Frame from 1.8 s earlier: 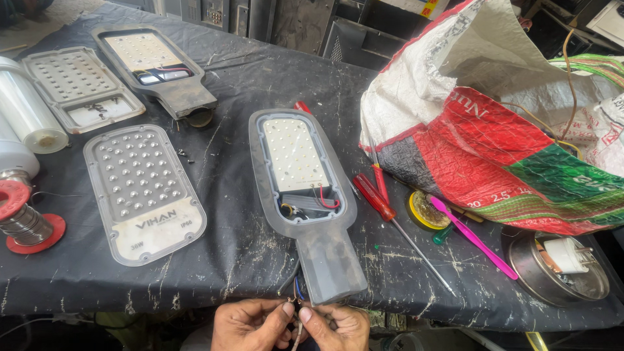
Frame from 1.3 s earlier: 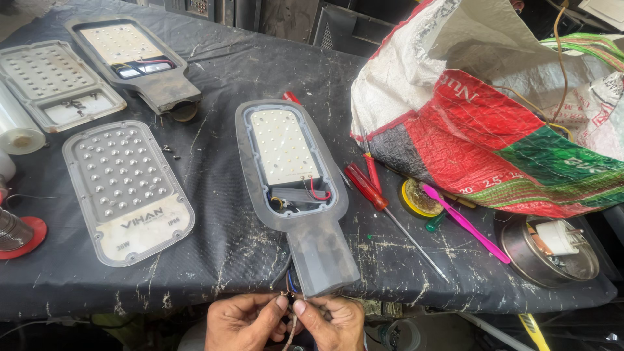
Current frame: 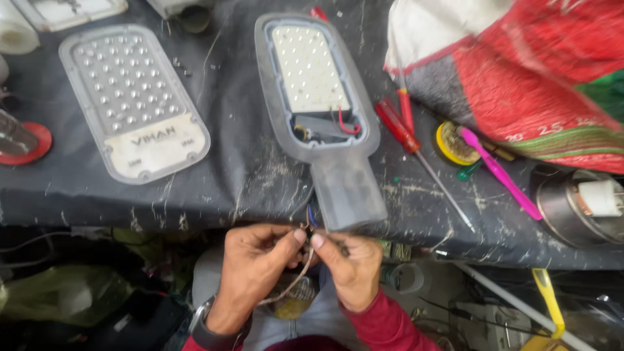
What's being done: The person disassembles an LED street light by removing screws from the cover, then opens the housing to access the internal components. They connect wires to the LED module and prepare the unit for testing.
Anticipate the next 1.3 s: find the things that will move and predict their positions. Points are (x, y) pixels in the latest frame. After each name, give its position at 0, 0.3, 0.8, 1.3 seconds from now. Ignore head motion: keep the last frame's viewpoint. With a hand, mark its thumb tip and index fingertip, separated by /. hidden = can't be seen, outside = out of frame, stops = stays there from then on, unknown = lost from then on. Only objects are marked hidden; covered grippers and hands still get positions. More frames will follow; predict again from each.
whitish twisted power cord: (300, 275) (300, 268) (300, 261) (301, 269)
right hand: (318, 240)/(313, 235) (319, 233)/(313, 225) (315, 229)/(306, 224) (312, 234)/(306, 228)

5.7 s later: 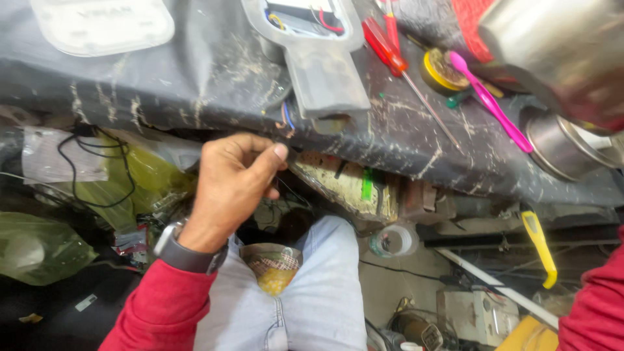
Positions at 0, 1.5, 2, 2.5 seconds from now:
left hand: (281, 147)/(282, 155) (238, 116)/(243, 120) unknown
right hand: (526, 50)/outside (428, 177)/(438, 164) (342, 161)/(351, 168) (375, 172)/(378, 179)

